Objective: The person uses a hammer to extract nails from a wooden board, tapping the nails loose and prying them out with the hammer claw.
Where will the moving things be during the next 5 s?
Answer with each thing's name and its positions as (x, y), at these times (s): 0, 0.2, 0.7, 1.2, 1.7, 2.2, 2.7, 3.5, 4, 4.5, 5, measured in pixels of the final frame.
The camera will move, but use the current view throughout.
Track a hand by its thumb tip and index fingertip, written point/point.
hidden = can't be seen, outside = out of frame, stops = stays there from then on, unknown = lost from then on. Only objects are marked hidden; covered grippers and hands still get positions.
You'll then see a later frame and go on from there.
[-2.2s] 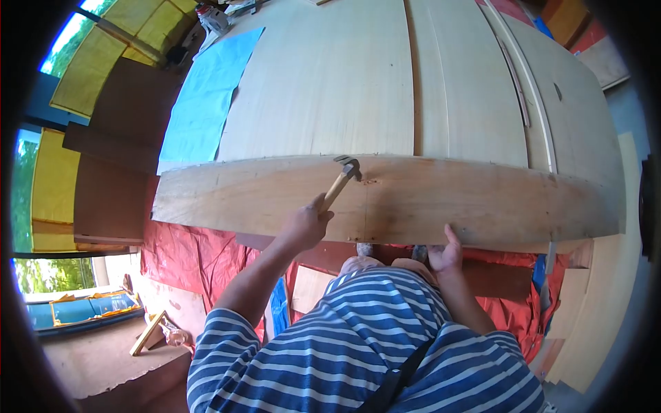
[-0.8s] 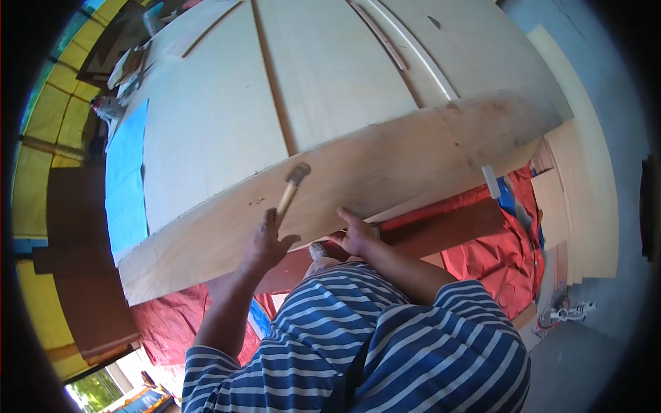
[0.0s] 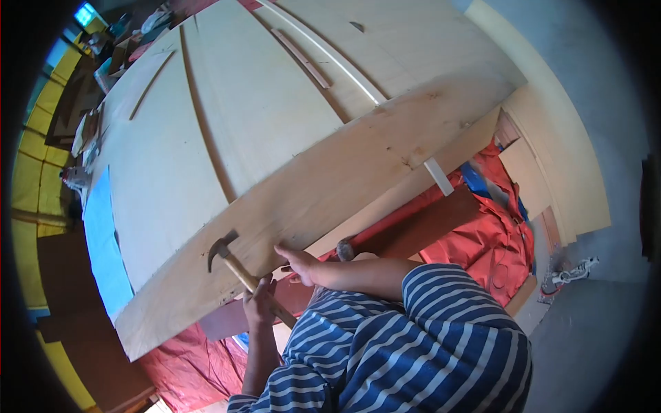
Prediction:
claw hammer with wooden handle: (244, 275) (244, 280) (253, 279) (358, 215) (401, 200) (400, 189) (414, 179) (424, 189) (421, 189) (426, 182) (427, 162)
long plywood board: (305, 196) (304, 196) (337, 176) (345, 172) (352, 168) (361, 161) (365, 159) (364, 164) (358, 167) (365, 162) (372, 161)
left hand: (261, 277)/(258, 271) (262, 282)/(257, 275) (267, 276)/(260, 273) (367, 226)/(369, 230) (404, 208)/(403, 215) (415, 190)/(410, 200) (427, 183)/(423, 196) (435, 197)/(419, 198) (435, 203)/(420, 203) (426, 178)/(429, 183) (439, 171)/(419, 163)
right hand: (273, 246)/(276, 255) (304, 248)/(308, 259) (444, 132)/(437, 138) (439, 129)/(431, 132) (437, 129)/(429, 131) (435, 126)/(427, 129) (435, 129)/(427, 132) (437, 133)/(430, 137) stops

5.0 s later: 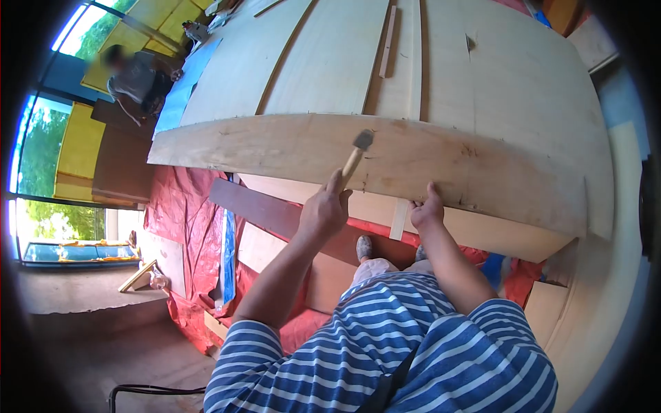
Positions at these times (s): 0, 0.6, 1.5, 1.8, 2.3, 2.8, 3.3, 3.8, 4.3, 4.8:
claw hammer with wooden handle: (345, 176) (347, 159) (324, 174) (331, 177) (339, 201) (330, 178) (329, 182) (323, 189) (342, 184) (345, 173)
left hand: (348, 191)/(339, 171) (347, 170)/(342, 148) (324, 173)/(327, 179) (333, 180)/(334, 179) (332, 211)/(342, 193) (323, 190)/(334, 175) (320, 185)/(334, 175) (324, 206)/(319, 185) (345, 195)/(340, 181) (341, 194)/(340, 167)

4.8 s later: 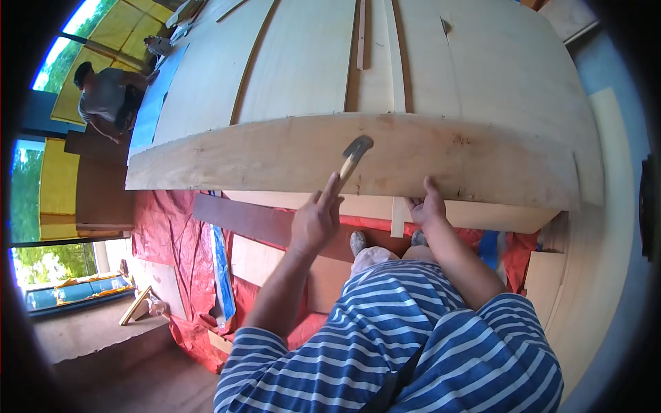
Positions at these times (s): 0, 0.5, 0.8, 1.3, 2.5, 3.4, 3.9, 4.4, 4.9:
claw hammer with wooden handle: (341, 179) (335, 168) (313, 145) (325, 154) (336, 167) (358, 194) (435, 186) (434, 206) (443, 163)
long plywood board: (337, 154) (340, 154) (336, 153) (332, 158) (337, 164) (395, 157) (393, 159) (391, 161) (395, 156)
left hand: (339, 201)/(334, 173) (332, 190)/(330, 163) (315, 161)/(307, 139) (328, 168)/(319, 149) (340, 184)/(329, 162) (369, 209)/(353, 189) (435, 204)/(427, 182) (437, 211)/(433, 192) (446, 189)/(442, 166)
right hand: (429, 176)/(422, 177) (428, 176)/(422, 179) (428, 178)/(421, 180) (427, 187)/(420, 187) (422, 194)/(414, 194) (521, 198)/(508, 194) (520, 196)/(514, 192) (519, 195)/(514, 193) (523, 189)/(517, 188)

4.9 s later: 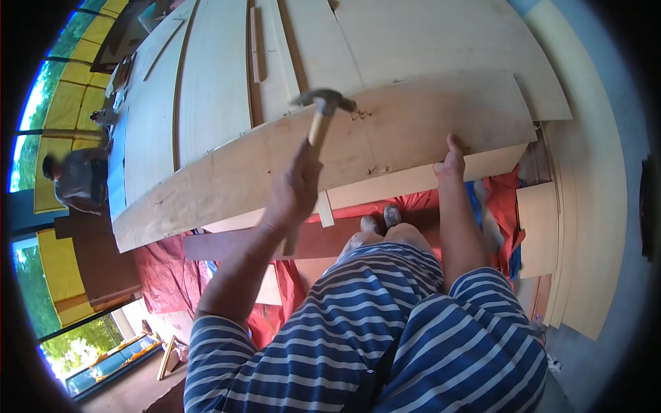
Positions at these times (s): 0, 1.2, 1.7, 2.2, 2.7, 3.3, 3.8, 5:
claw hammer with wooden handle: (313, 148) (336, 200) (328, 150) (297, 143) (333, 160) (337, 164) (327, 167) (328, 156)
long plywood board: (304, 151) (305, 155) (309, 164) stops
left hand: (323, 172)/(316, 150) (332, 215)/(333, 191) (327, 163)/(318, 141) (310, 160)/(292, 132) (334, 176)/(323, 155) (337, 183)/(327, 161) (334, 185)/(322, 160) (339, 173)/(329, 148)
right hand: (453, 133)/(449, 133) (449, 136)/(446, 140) (454, 145)/(448, 145) (456, 149)/(450, 149) stops

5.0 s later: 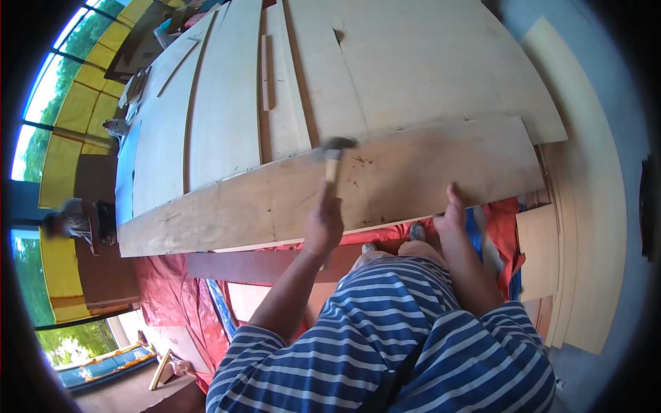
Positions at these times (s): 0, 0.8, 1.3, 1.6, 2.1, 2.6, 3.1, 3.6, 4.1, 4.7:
claw hammer with wooden handle: (329, 186) (343, 185) (342, 198) (316, 194) (316, 183) (306, 180) (308, 167) (342, 174) (330, 116) (341, 114)
long plywood board: (316, 192) (315, 193) (317, 191) (318, 192) (318, 191) (322, 187) (318, 187) (324, 185) (330, 183) (331, 183)
left hand: (339, 202)/(331, 178) (344, 200)/(341, 175) (341, 201)/(337, 188) (319, 189)/(316, 181) (325, 186)/(314, 168) (318, 182)/(305, 165) (313, 175)/(306, 165) (351, 160)/(351, 160) (333, 135)/(346, 121) (353, 112)/(343, 110)

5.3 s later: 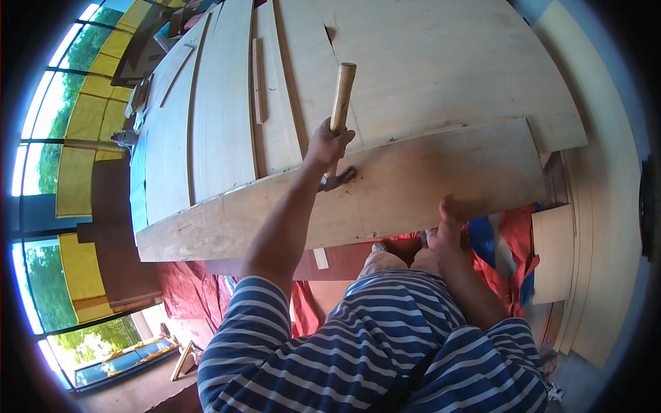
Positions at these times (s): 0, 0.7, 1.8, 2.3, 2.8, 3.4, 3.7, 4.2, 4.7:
claw hammer with wooden handle: (337, 130) (349, 137) (292, 213) (297, 225) (289, 210) (313, 215) (293, 194) (310, 217) (318, 221)
long plywood board: (322, 204) (320, 204) (307, 205) (306, 206) (309, 211) (310, 211) stops
left hand: (352, 133)/(344, 129) (367, 147)/(358, 145) (284, 225)/(285, 210) (307, 238)/(297, 220) (307, 222)/(294, 204) (315, 215)/(310, 191) (307, 208)/(297, 183) (316, 226)/(305, 198) (322, 239)/(308, 211)

